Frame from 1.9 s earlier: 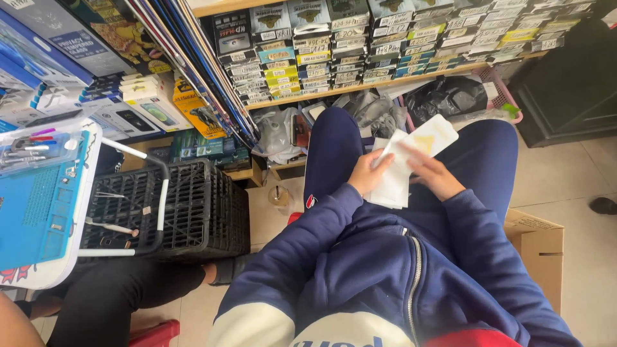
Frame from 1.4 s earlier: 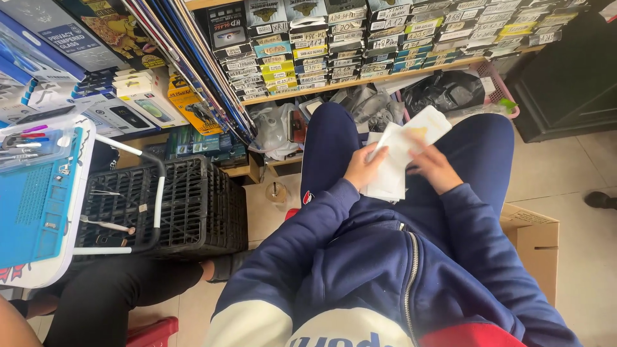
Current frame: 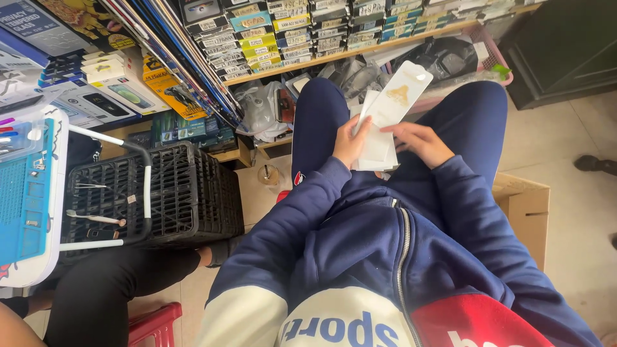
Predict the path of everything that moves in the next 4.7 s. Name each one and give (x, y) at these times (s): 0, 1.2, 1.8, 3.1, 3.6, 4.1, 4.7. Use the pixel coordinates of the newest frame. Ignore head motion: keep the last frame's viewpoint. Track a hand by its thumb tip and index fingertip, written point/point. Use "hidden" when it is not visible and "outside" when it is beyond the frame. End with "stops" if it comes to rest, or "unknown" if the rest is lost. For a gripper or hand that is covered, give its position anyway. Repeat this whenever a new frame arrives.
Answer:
stack of white sleeves: (374, 148) (376, 154) (378, 154) (384, 154) (386, 153) (383, 159) (380, 157)
white screen protector with gold logo: (399, 94) (413, 106) (413, 107) (425, 95) (433, 91) (416, 103) (415, 111)
left hand: (375, 117)/(374, 113) (384, 124)/(384, 121) (383, 124)/(385, 123) (391, 128)/(392, 130) stops
right hand: (396, 127)/(386, 126) (400, 122)/(398, 108) (416, 114)/(422, 96) (425, 106)/(424, 97) (431, 103)/(431, 94) (420, 110)/(416, 102) (426, 110)/(440, 88)

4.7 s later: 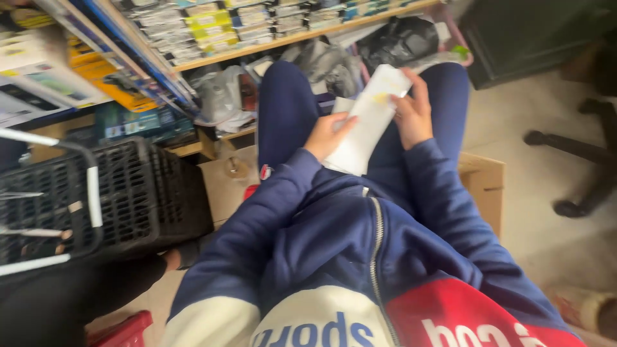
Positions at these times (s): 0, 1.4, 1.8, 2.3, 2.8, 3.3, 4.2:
stack of white sleeves: (349, 147) (348, 139) (347, 135) (352, 132) (351, 140) stops
white sleeve: (363, 129) (445, 223) hidden hidden hidden hidden hidden
left hand: (360, 118)/(356, 117) (353, 125)/(358, 121) (347, 125)/(355, 117) (358, 119)/(356, 102) (361, 115)/(356, 111) (368, 121)/(363, 122) (367, 121)/(362, 124)
right hand: (393, 96)/(405, 73) (459, 227)/(460, 227) (494, 179)/(491, 177) (376, 100)/(379, 91) (386, 94)/(380, 99) (378, 99)/(376, 106) (397, 86)/(389, 92)

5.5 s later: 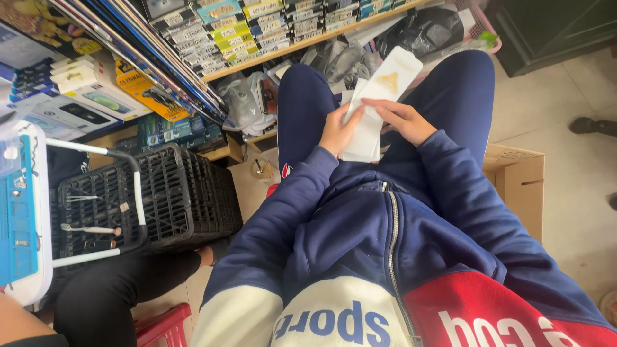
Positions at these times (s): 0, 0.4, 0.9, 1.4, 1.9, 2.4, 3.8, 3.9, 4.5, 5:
white screen protector with gold logo: (389, 82) (393, 84) (391, 81) (384, 79) (392, 82) (385, 76) (397, 89) (394, 86) (383, 79) (377, 74)
right hand: (378, 104)/(370, 94) (382, 103)/(381, 84) (387, 97)/(388, 80) (387, 98)/(384, 82) (407, 82)/(415, 59) (396, 88)/(392, 77) (400, 86)/(408, 63) (381, 104)/(379, 86) (376, 108)/(370, 97) (384, 101)/(379, 84)

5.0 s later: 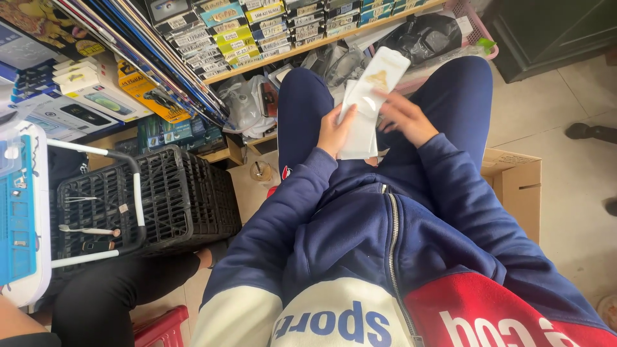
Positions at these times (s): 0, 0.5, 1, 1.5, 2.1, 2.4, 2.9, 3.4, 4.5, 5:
stack of white sleeves: (358, 134) (363, 142) (363, 142) (363, 142) (363, 142) (364, 142) (368, 145) (368, 139) (359, 145) (359, 140)
white screen protector with gold logo: (377, 81) (393, 91) (394, 91) (395, 92) (395, 90) (395, 88) (394, 93) (417, 72) hidden hidden
white sleeve: hidden hidden hidden hidden hidden hidden hidden hidden (371, 121) (402, 95)
left hand: (360, 105)/(360, 105) (369, 113)/(368, 114) (371, 114)/(370, 114) (370, 114)/(370, 118) (371, 113)/(370, 114) (373, 113)/(371, 114) (372, 112)/(373, 121) (376, 121)/(372, 125) (363, 116)/(366, 123) (367, 113)/(371, 113)
right hand: (384, 107)/(379, 91) (408, 88)/(419, 67) (405, 90)/(408, 73) (392, 100)/(391, 86) (400, 93)/(408, 75) (399, 94)/(401, 86) (398, 94)/(397, 90) (418, 79)/(422, 71) (394, 93)/(395, 85) (432, 80)/(436, 73)

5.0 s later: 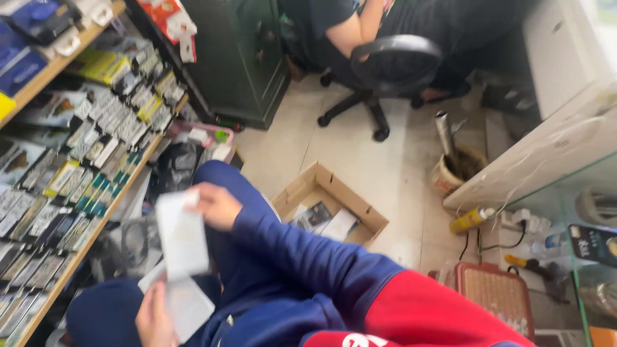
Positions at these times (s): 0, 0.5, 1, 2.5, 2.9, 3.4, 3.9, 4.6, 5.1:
stack of white sleeves: (181, 304) (184, 292) (184, 291) (183, 287) (182, 284) (179, 288) (182, 283) (180, 297) (186, 293)
black screen protector with gold logo: hidden hidden hidden hidden hidden (172, 232) (173, 216) (161, 251) (169, 247)
white sleeve: (182, 234) (325, 190) (342, 224) hidden hidden hidden hidden hidden hidden
left hand: (162, 282)/(169, 274) (176, 277)/(174, 269) (173, 280)/(175, 268) (167, 277)/(178, 277) (166, 277)/(177, 278) (167, 276)/(178, 277) (167, 273)/(177, 273) (158, 276)/(172, 279) (164, 273)/(178, 278)
right hand: (190, 206)/(189, 198) (334, 176)/(339, 174) (350, 220)/(355, 214) (174, 244)/(178, 246) (173, 242)/(178, 245) (174, 230)/(180, 235) (178, 216)/(185, 222) (162, 246)/(149, 224) (168, 239)/(158, 220)

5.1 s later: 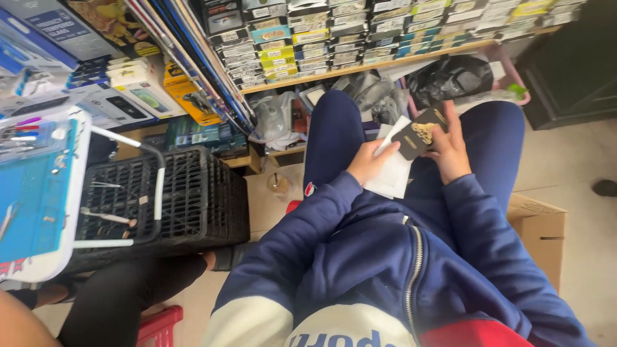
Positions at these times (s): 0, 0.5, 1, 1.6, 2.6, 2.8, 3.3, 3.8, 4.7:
black screen protector with gold logo: (421, 132) (419, 132) (414, 127) (413, 122) (424, 132) (419, 127) (417, 125) (409, 119) (420, 130)
left hand: (401, 143)/(397, 156) (398, 141)/(397, 154) (397, 139)/(397, 148) (392, 137)/(393, 145) (397, 145)/(403, 146) (394, 141)/(394, 148) (395, 142)/(395, 147) (390, 137)/(391, 144) (398, 142)/(398, 151)
right hand: (431, 127)/(441, 108) (429, 127)/(441, 108) (428, 128)/(434, 108) (421, 131)/(422, 114) (436, 126)/(446, 102) (401, 148)/(397, 129) (401, 146)/(395, 131) (402, 146)/(394, 133) (423, 133)/(430, 110)

